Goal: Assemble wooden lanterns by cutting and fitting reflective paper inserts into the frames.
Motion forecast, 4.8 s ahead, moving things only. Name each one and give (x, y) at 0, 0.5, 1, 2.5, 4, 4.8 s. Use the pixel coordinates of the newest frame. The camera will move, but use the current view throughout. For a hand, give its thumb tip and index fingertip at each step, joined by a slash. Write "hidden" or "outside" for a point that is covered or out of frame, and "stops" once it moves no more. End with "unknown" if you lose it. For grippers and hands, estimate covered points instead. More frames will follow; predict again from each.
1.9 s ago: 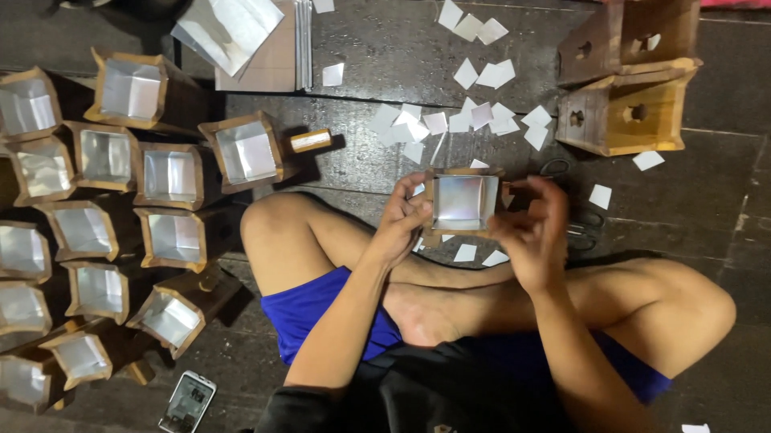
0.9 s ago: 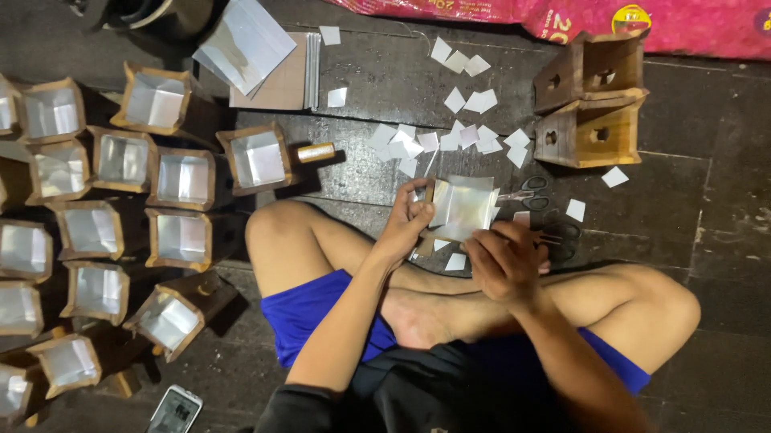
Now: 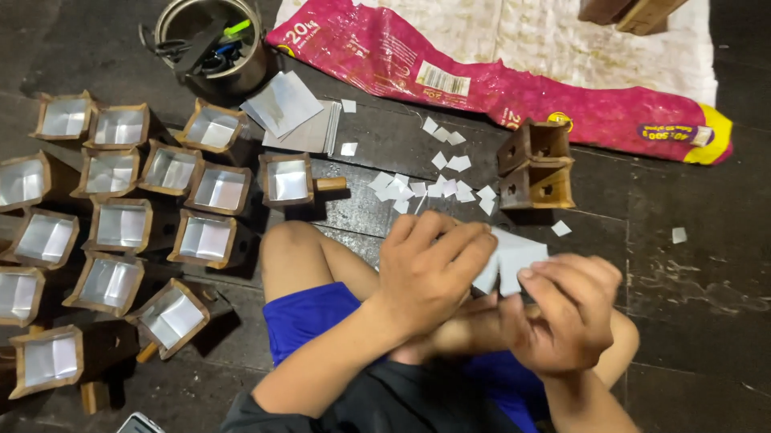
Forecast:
folded reflective paper insert: (508, 259) (503, 290) (505, 315) (538, 292) (537, 303) (475, 257)
left hand: (505, 283)/(488, 233) (494, 295)/(509, 277) (494, 320)/(510, 290) (532, 303)/(534, 276) (508, 313)/(527, 288) (445, 233)/(454, 201)
right hand: (516, 292)/(531, 281) (534, 331)/(547, 293) (527, 328)/(530, 311) (584, 303)/(566, 286) (561, 294)/(562, 293) (542, 244)/(523, 231)

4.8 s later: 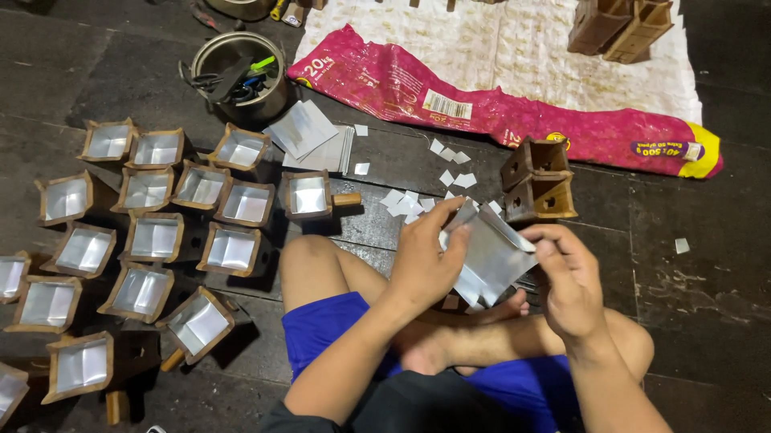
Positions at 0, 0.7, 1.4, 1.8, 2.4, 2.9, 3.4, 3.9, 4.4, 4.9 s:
wooden lantern frame: (460, 235) (460, 235) (460, 235) (460, 235) (455, 246) (439, 234) (441, 233) (443, 230) stops
folded reflective paper insert: (488, 253) (493, 249) (500, 232) (498, 269) (503, 241) (467, 238) (450, 235) stops
left hand: (461, 228)/(467, 200) (458, 239)/(474, 200) (481, 256)/(464, 213) (502, 306)/(477, 268) (433, 278)/(451, 225) (440, 270)/(433, 210) (442, 269)/(433, 210) (446, 265)/(431, 224) (446, 262)/(432, 253) (444, 263)/(432, 249)
right hand: (549, 239)/(530, 229) (529, 263)/(543, 225) (553, 270)/(584, 232) (490, 303)/(519, 245) (491, 259)/(528, 224) (458, 266)/(476, 211) (452, 264)/(447, 210) stops

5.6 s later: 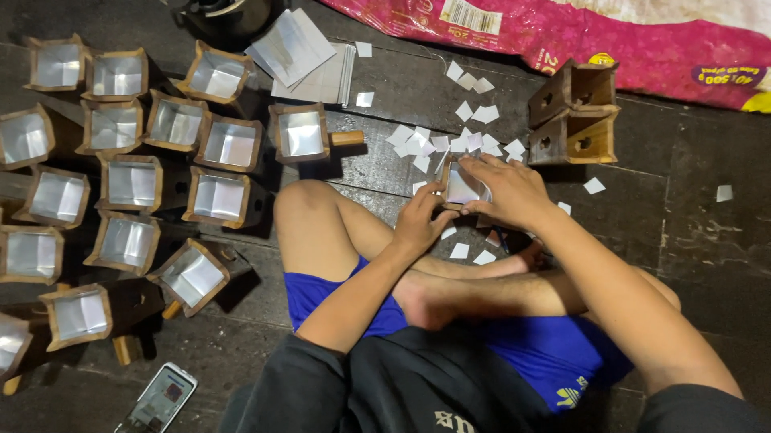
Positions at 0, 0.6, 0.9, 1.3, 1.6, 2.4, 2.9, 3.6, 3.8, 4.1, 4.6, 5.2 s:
left hand: (458, 210)/(443, 204) (456, 210)/(445, 203) (457, 211)/(444, 203) (475, 200)/(447, 148) (461, 192)/(447, 148) (458, 198)/(444, 153) (457, 180)/(444, 153) (453, 177)/(448, 157) (453, 177)/(449, 158) (456, 176)/(451, 157) (455, 174)/(450, 162) (455, 199)/(448, 159)
right hand: (465, 211)/(463, 164) (463, 213)/(462, 167) (463, 208)/(463, 162) (484, 203)/(509, 171) (483, 205)/(492, 186) (484, 209)/(484, 211) (478, 204)/(486, 197) (485, 168)/(491, 171) (485, 163)/(494, 172) (484, 163)/(496, 173) (478, 164)/(493, 172) (455, 200)/(496, 167)

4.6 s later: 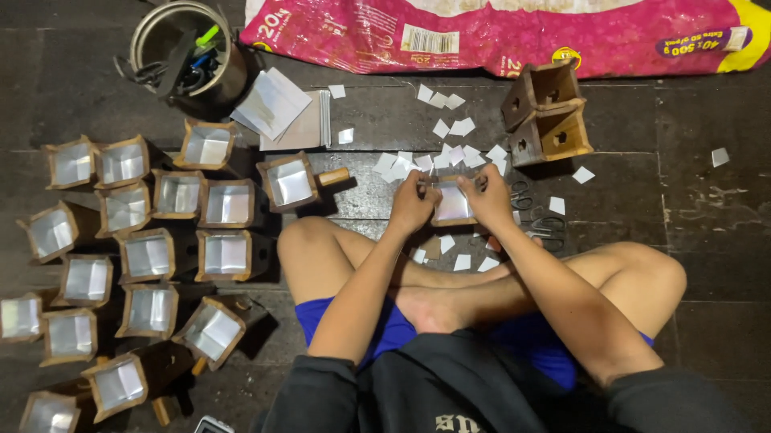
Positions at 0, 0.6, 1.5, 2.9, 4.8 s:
wooden lantern frame: (453, 200) (455, 200) (456, 205) (457, 205) (452, 223)
folded reflective paper insert: (452, 200) (455, 199) (456, 204) (457, 203) (451, 222)
left hand: (441, 191)/(434, 181) (444, 216)/(431, 179) (437, 190)/(429, 182) (439, 193)/(429, 179) (430, 222)/(424, 192)
right hand: (461, 178)/(478, 182) (443, 217)/(477, 178) (472, 184)/(471, 189) (461, 186)/(472, 178) (482, 252)/(488, 247)

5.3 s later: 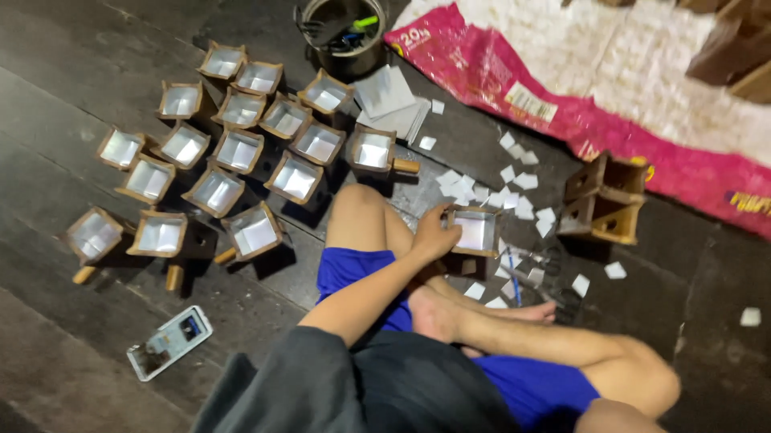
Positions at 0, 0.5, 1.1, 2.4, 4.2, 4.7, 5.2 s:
wooden lantern frame: (472, 232) (468, 216) (312, 237) (443, 297) (460, 214) (444, 194) (450, 113)
folded reflective paper insert: (472, 231) (467, 216) (311, 237) (447, 296) (467, 210) (450, 190) (458, 111)
left hand: (458, 228)/(451, 206) (441, 220)/(427, 184) (225, 246)/(219, 216) (302, 274)/(287, 261) unknown
right hand: (468, 321)/(483, 302) (382, 316)/(396, 312) (452, 316)/(463, 312) (439, 310)/(459, 253) (429, 234)/(491, 170) (412, 211)/(464, 142) (394, 126)/(455, 60)

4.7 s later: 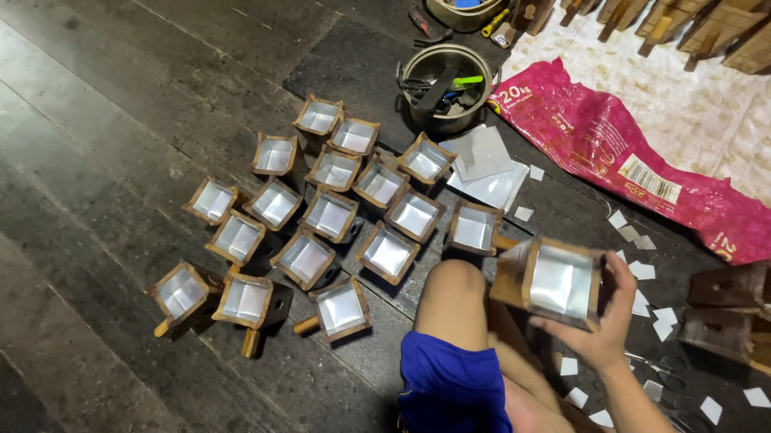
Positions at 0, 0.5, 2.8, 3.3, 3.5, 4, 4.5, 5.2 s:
wooden lantern frame: (552, 283) (567, 196) (278, 118) stops
folded reflective paper insert: (561, 281) (579, 196) (278, 116) stops
wooden lantern frame with yellowish interior: (729, 337) (729, 337) (729, 337) (729, 337) (742, 329) (736, 345) (601, 335) (608, 326)
right hand: (539, 323)/(613, 255) (541, 237)/(635, 179) (606, 314)/(619, 303) (718, 362)/(729, 351) (756, 355)/outside (708, 358)/(717, 362) (599, 369)/(610, 363) (620, 370)/(640, 344)

